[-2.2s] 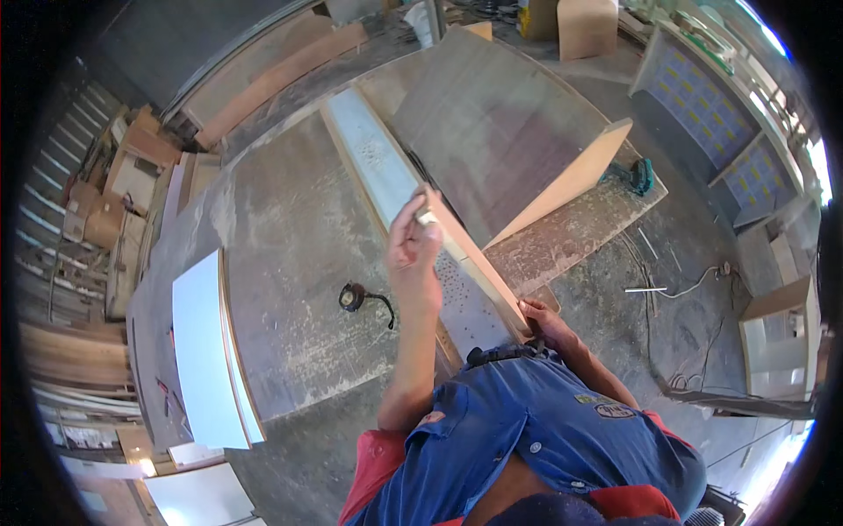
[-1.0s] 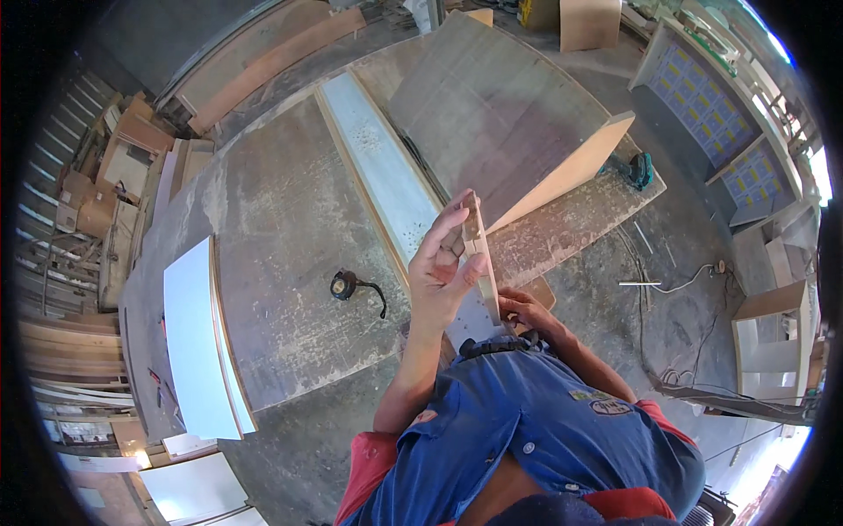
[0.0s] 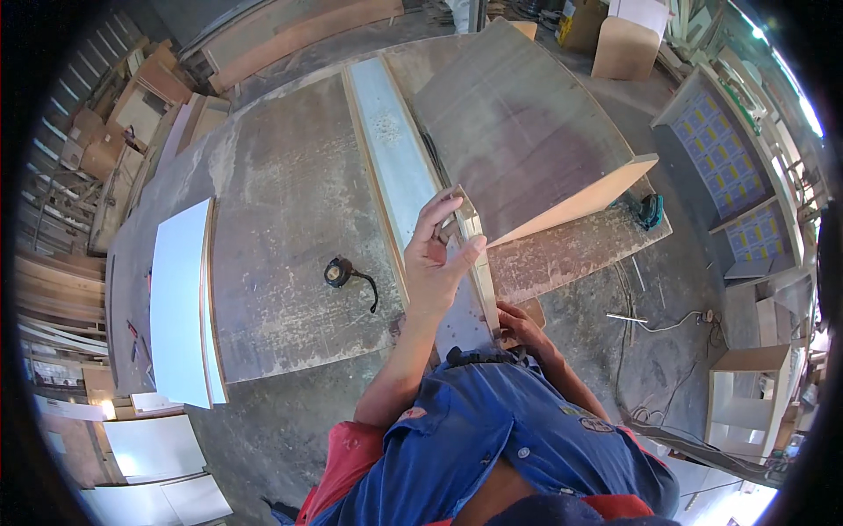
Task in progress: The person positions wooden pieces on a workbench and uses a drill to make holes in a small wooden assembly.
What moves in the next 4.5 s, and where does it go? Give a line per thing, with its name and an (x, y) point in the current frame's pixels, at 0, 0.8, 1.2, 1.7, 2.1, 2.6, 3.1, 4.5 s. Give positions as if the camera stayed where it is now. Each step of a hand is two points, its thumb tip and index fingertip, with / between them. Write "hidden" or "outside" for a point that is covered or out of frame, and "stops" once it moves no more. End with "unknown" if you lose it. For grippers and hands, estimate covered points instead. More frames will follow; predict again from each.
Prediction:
short wooden strip with one white face: (479, 263) (430, 279) (419, 279) (351, 265) (348, 251) (354, 243) stops
left hand: (483, 240)/(460, 196) (376, 230)/(367, 212) (372, 236)/(358, 215) (338, 232)/(335, 225) (356, 221)/(345, 214) (459, 224)/(432, 197) (453, 225)/(426, 197) (446, 222)/(420, 200)
right hand: (497, 305)/(485, 308) (491, 307)/(480, 314) (484, 306)/(478, 308) (579, 189)/(583, 171) (590, 105)/(598, 99) (602, 76)/(608, 86) (569, 70)/(571, 74) (601, 77)/(603, 62)

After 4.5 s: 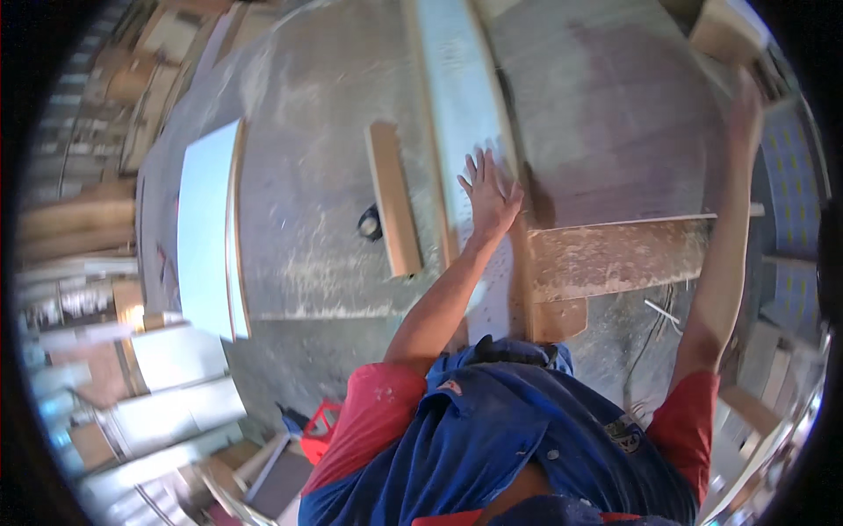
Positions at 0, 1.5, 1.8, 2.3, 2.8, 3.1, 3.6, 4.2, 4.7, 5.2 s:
short wooden strip with one white face: (393, 200) (559, 202) (541, 218) (534, 217) (533, 207) (531, 196) (535, 214) (527, 251) (529, 261) (541, 265)
left hand: (506, 184)/(479, 153) (487, 158)/(485, 152) (555, 193)/(529, 155) (545, 187)/(520, 159) (543, 168)/(516, 141) (541, 159)/(514, 135) (543, 183)/(519, 157) (472, 189)/(446, 141) (472, 215)/(441, 167) (492, 262)/(492, 224)
right hand: (736, 89)/(739, 69) (579, 283)/(590, 267) (548, 262)/(566, 242) (546, 277)/(553, 249) (545, 262)/(549, 233) (543, 251)/(548, 225) (547, 273)/(554, 244) (572, 323)/(557, 292) (582, 324)/(554, 295) (568, 303)/(556, 282)

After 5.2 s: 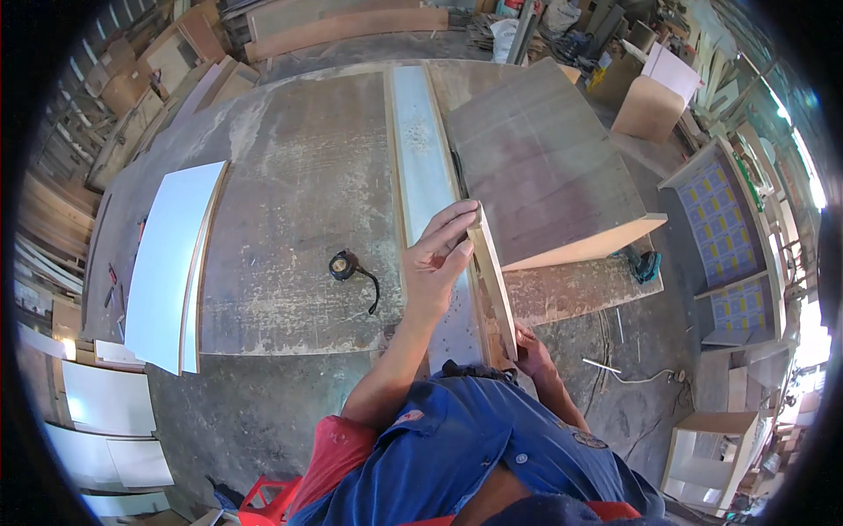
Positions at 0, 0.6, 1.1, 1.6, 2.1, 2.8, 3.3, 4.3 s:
short wooden strip with one white face: (495, 279) (474, 264) (301, 284) (287, 312) (305, 303) stops
teal cordless drill: (643, 264) (643, 264) (643, 264) (643, 264) (643, 264) (643, 264) (643, 264) (615, 254)
left hand: (470, 243)/(472, 210) (483, 254)/(463, 214) (291, 262)/(281, 260) (279, 301)/(275, 297) (308, 303)/(285, 294) (419, 314)/(407, 284) (513, 251)/(509, 225) (562, 127)/(551, 98)
right hand: (518, 328)/(504, 317) (504, 324)/(491, 309) (598, 308)/(588, 307) (610, 298)/(599, 288) (606, 306)/(598, 304) (489, 416)/(486, 415) (578, 360)/(578, 356) (609, 263)/(615, 242)

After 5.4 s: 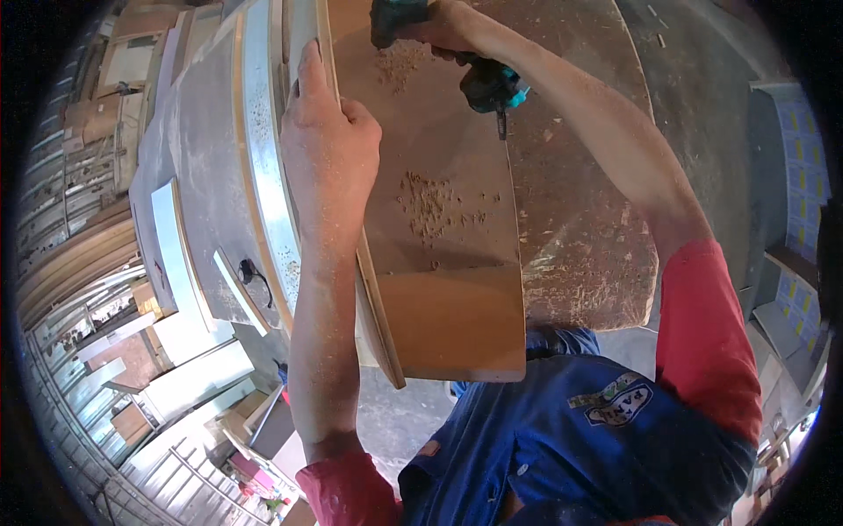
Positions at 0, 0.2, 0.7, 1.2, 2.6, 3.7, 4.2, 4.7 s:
teal cordless drill: (441, 39) (433, 38) (425, 34) (405, 33) (402, 21) (405, 16) (410, 19) (413, 23)
right hand: (402, 30)/(418, 39) (390, 25)/(407, 36) (389, 33)/(413, 41) (369, 41)/(403, 41) (385, 22)/(403, 26) (379, 22)/(396, 19) (385, 23)/(398, 18) (387, 21)/(396, 13)

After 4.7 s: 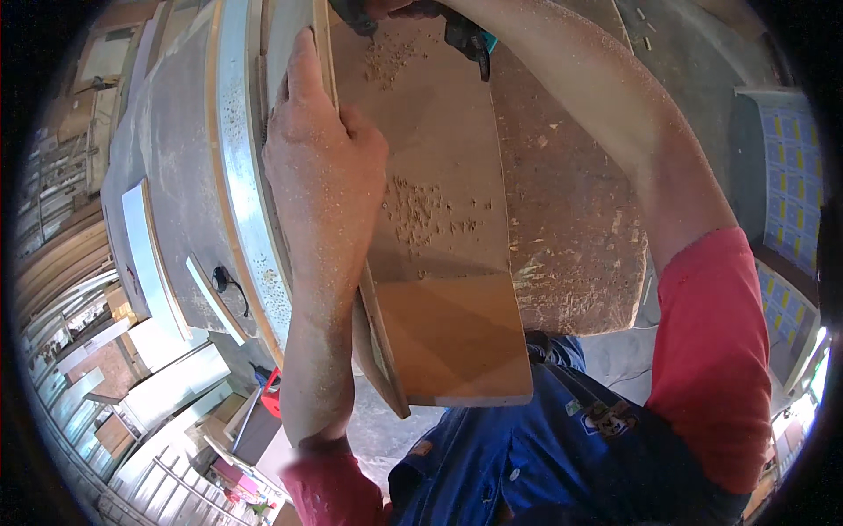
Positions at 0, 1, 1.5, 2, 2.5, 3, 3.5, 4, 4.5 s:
teal cordless drill: (411, 16) (402, 18) (486, 33) (551, 216) (455, 171) (438, 175) (438, 181) (443, 194) (435, 193)
left hand: (338, 111)/(302, 44) (343, 99)/(316, 30) (377, 87)/(328, 32) (352, 75)/(291, 30) (340, 167)/(299, 115) (336, 174)/(294, 121) (348, 154)/(302, 107) (347, 171)/(299, 128) (330, 163)/(281, 132)
right hand: (381, 12)/(390, 4) (379, 11)/outside (444, 42)/(435, 23) (525, 222)/(528, 209) (427, 188)/(451, 183) (399, 192)/(425, 179) (406, 189)/(432, 180) (375, 222)/(401, 211) (377, 220)/(394, 206)

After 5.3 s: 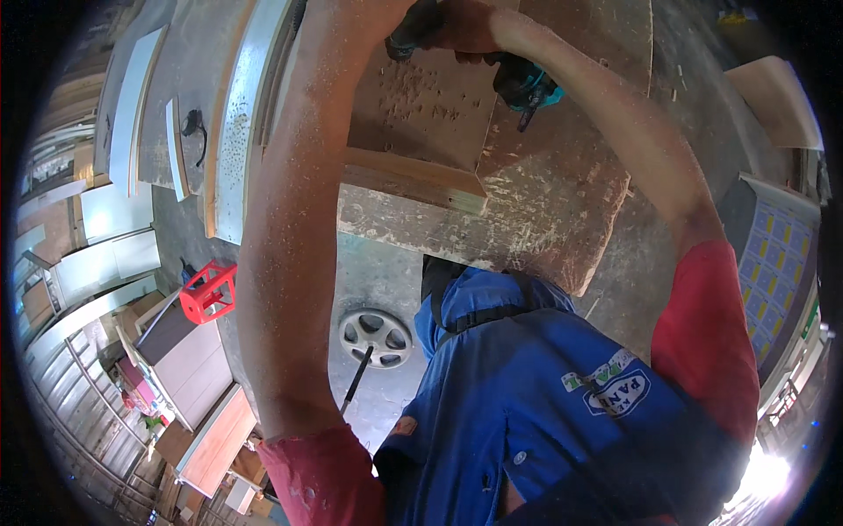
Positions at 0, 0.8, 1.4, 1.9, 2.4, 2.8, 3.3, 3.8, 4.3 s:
teal cordless drill: (464, 46) (606, 199) (623, 192) (630, 253) (630, 276) (640, 264) (610, 114) (484, 57) (459, 73)
small metal screw: hidden hidden hidden (595, 115) (598, 181) (601, 124) (466, 37) hidden hidden
left hand: outside (376, 64)/(365, 61) (460, 24)/(449, 24) (590, 111)/(588, 90) (599, 176)/(593, 158) (612, 151)/(624, 140) outside (392, 5)/outside (405, 3)/outside
right hand: (432, 39)/(448, 44) (594, 194)/(596, 178) (614, 190)/(609, 195) (611, 252)/(602, 265) (615, 275)/(608, 286) (621, 259)/(612, 274) (583, 114)/(586, 123) (459, 59)/(471, 53) (454, 77)/(455, 69)

